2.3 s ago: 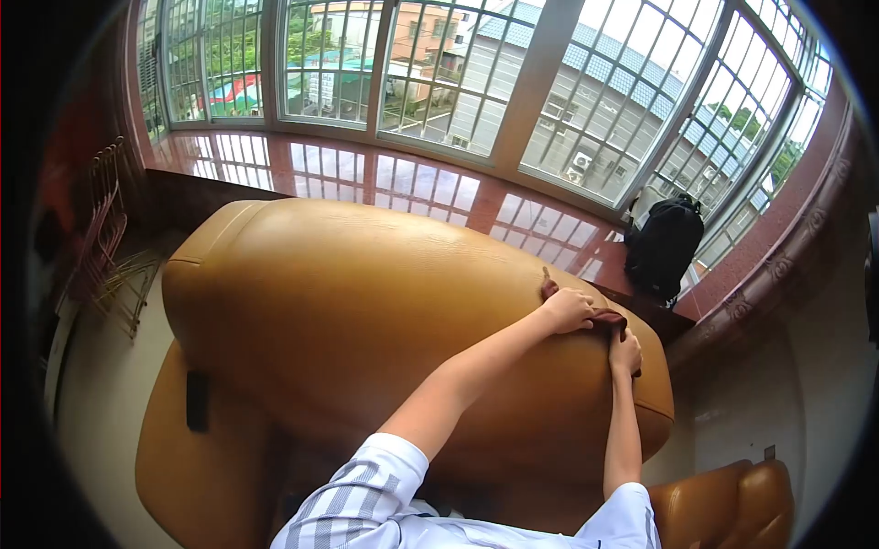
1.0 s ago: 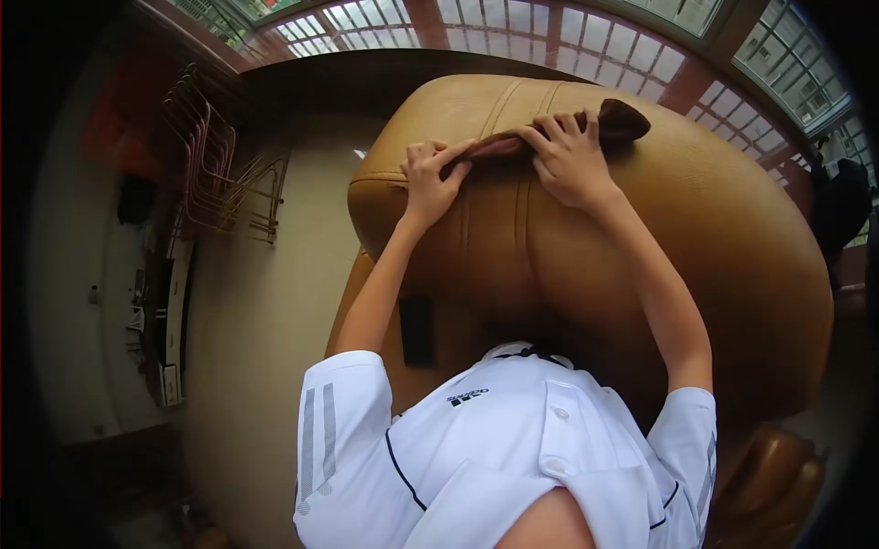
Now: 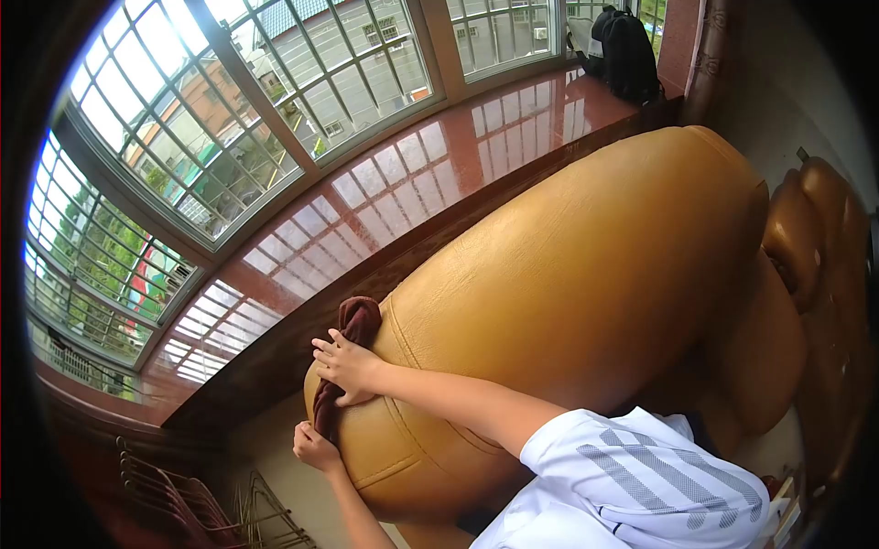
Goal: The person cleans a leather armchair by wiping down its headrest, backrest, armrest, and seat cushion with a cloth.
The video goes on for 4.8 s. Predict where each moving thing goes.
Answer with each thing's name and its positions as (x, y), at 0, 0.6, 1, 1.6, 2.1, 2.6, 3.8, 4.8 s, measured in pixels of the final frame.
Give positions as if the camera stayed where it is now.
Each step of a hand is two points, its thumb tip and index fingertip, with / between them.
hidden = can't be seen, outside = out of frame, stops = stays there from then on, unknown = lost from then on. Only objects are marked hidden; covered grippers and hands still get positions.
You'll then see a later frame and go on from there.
dark reddish-brown cloth: (343, 354) (341, 365) (472, 384) (420, 341) (506, 343) (698, 260) (748, 243) (718, 319)
left hand: (303, 425)/(310, 427) (297, 425)/(305, 430) (415, 444)/(393, 434) (441, 429)/(413, 427) (512, 383)/(452, 384) (704, 266)/(692, 253) (747, 246)/(749, 227) (709, 339)/(721, 329)
right hand: (341, 403)/(324, 368) (341, 402)/(332, 366) (494, 401)/(483, 377) (432, 342)/(420, 316) (523, 342)/(512, 314) (708, 258)/(720, 241) (758, 247)/(765, 239) (728, 301)/(739, 282)

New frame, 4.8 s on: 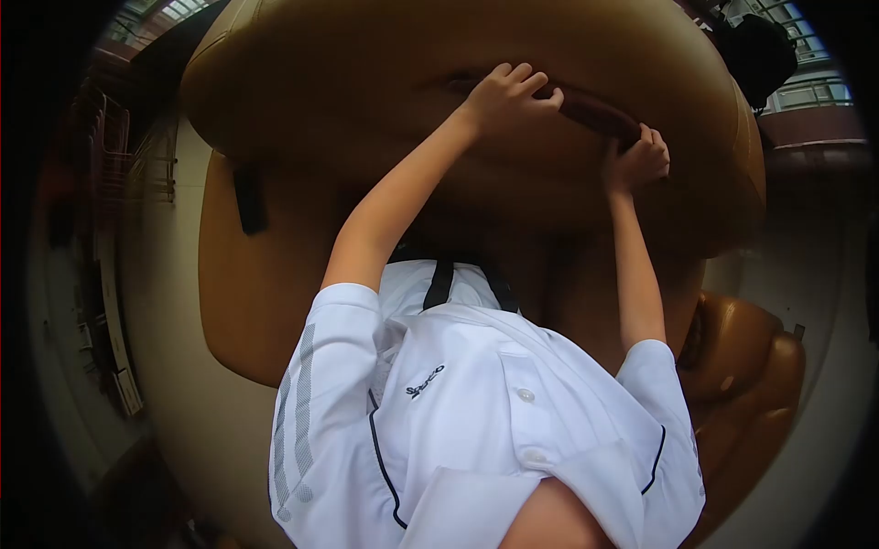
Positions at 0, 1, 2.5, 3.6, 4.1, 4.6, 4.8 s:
dark reddish-brown cloth: (570, 104) (439, 119) (382, 194) (355, 74) (441, 113) (611, 54) (660, 106)
left hand: (532, 95)/(555, 94) (397, 138)/(408, 116) (336, 247)/(330, 220) (366, 214)/(371, 210) (402, 218)/(406, 215) (415, 219)/(420, 214) (413, 219)/(418, 214)
right hand: (609, 129)/(640, 123) (455, 133)/(467, 126) (398, 198)/(394, 176) (330, 68)/(333, 46) (439, 100)/(479, 101) (602, 10)/(646, 28) (661, 70)/(701, 93)

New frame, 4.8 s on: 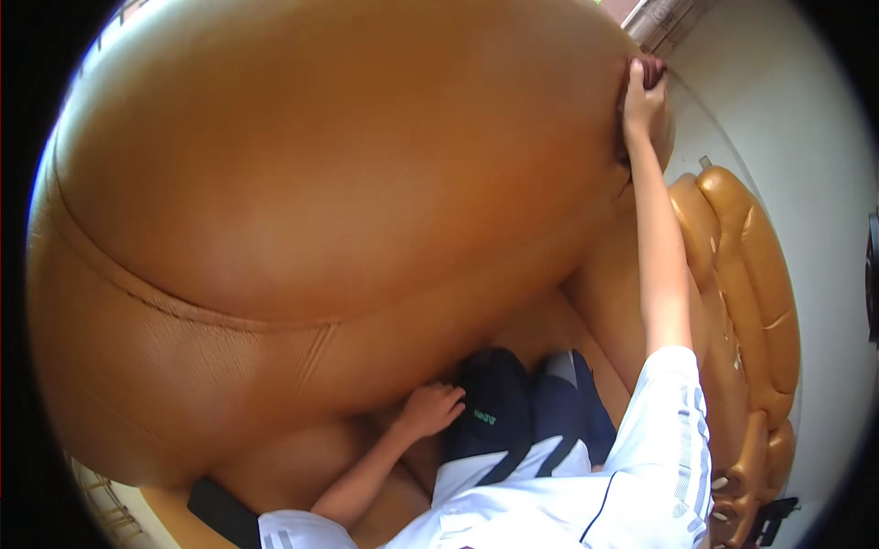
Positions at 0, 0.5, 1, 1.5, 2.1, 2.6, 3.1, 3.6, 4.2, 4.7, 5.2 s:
dark reddish-brown cloth: (635, 99) (611, 175) (465, 294) (512, 287) (511, 289) (512, 292) (511, 296) stops
right hand: (633, 63)/(655, 67) (623, 130)/(650, 141) (442, 310)/(442, 302) (464, 288)/(508, 270) (460, 293)/(506, 263) (464, 290)/(511, 258) (463, 291)/(510, 260) (465, 292)/(513, 262) stops

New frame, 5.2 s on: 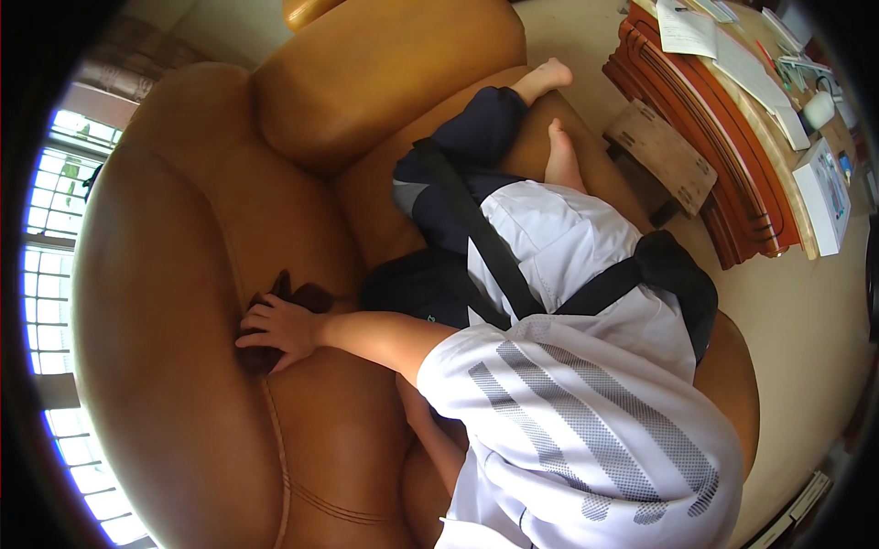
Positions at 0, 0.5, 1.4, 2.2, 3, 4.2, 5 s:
dark reddish-brown cloth: (279, 324) (266, 339) (243, 206) (257, 297) (286, 353) (308, 429) (258, 217)
right hand: (275, 375)/(239, 343) (272, 371)/(237, 339) (215, 209)/(214, 178) (250, 316)/(239, 274) (319, 392)/(284, 403) (333, 445)/(294, 441) (262, 239)/(247, 203)

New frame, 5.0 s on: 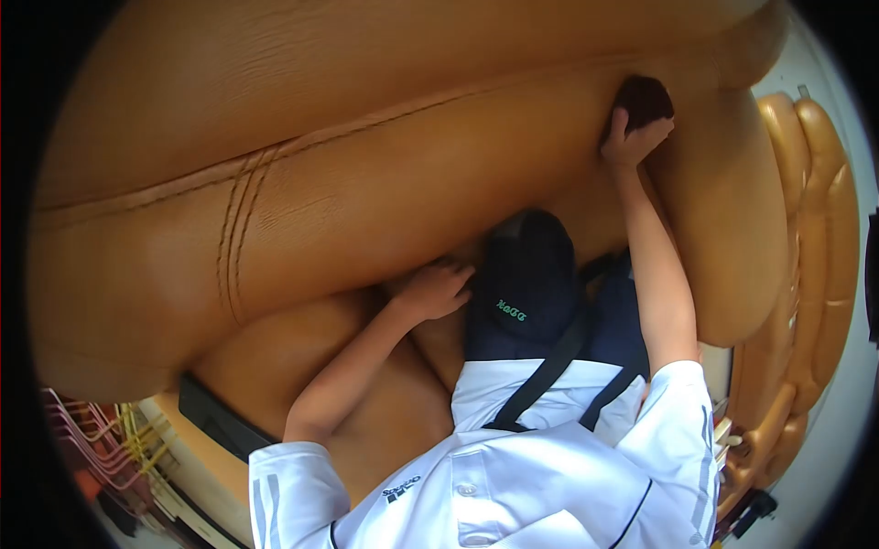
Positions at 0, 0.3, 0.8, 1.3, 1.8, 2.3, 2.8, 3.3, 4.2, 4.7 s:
dark reddish-brown cloth: (640, 110) (636, 122) (554, 127) (331, 230) (439, 194) (615, 135) (556, 178) (445, 245) (413, 259) (415, 261)
left hand: (467, 296)/(468, 273) (458, 294)/(457, 272) (380, 307)/(363, 303) (390, 317)/(386, 297) (389, 317)/(376, 298) (394, 314)/(380, 298) (401, 308)/(384, 303) (378, 321)/(376, 314) (229, 380)/(192, 374) (200, 405)/(170, 422)
right hand: (611, 107)/(658, 96) (611, 107)/(645, 119) (528, 115)/(578, 120) (279, 244)/(293, 202) (415, 211)/(400, 207) (619, 100)/(654, 126) (575, 152)/(594, 150) (462, 226)/(491, 234) (381, 265)/(411, 247) (386, 269)/(418, 254)

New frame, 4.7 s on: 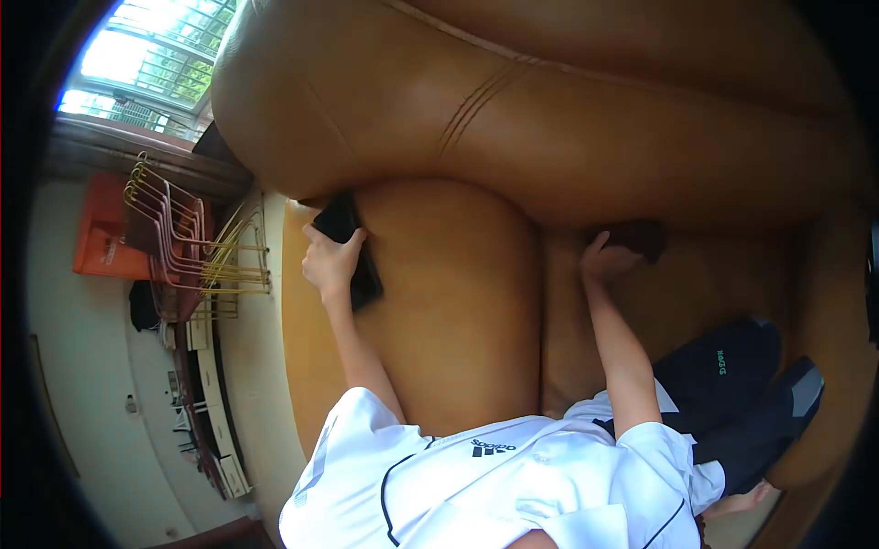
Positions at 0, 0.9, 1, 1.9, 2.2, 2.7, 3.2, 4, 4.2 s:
dark reddish-brown cloth: (629, 242) (643, 250) (641, 250) (641, 250) (643, 248) (512, 102) (595, 266) stops
left hand: (364, 230)/(311, 226) (336, 240)/(301, 224) (337, 243)/(301, 227) (323, 224)/(294, 225) (531, 279)/(515, 274) (531, 286)/(522, 272) (530, 290)/(525, 268) (545, 311)/(544, 281) (545, 308)/(545, 278)
right hand: (603, 234)/(632, 238) (622, 235)/(661, 248) (620, 234)/(662, 247) (620, 234)/(660, 239) (630, 235)/(661, 236) outside (607, 269)/(612, 242) (574, 276)/(588, 255) (588, 266)/(599, 252)

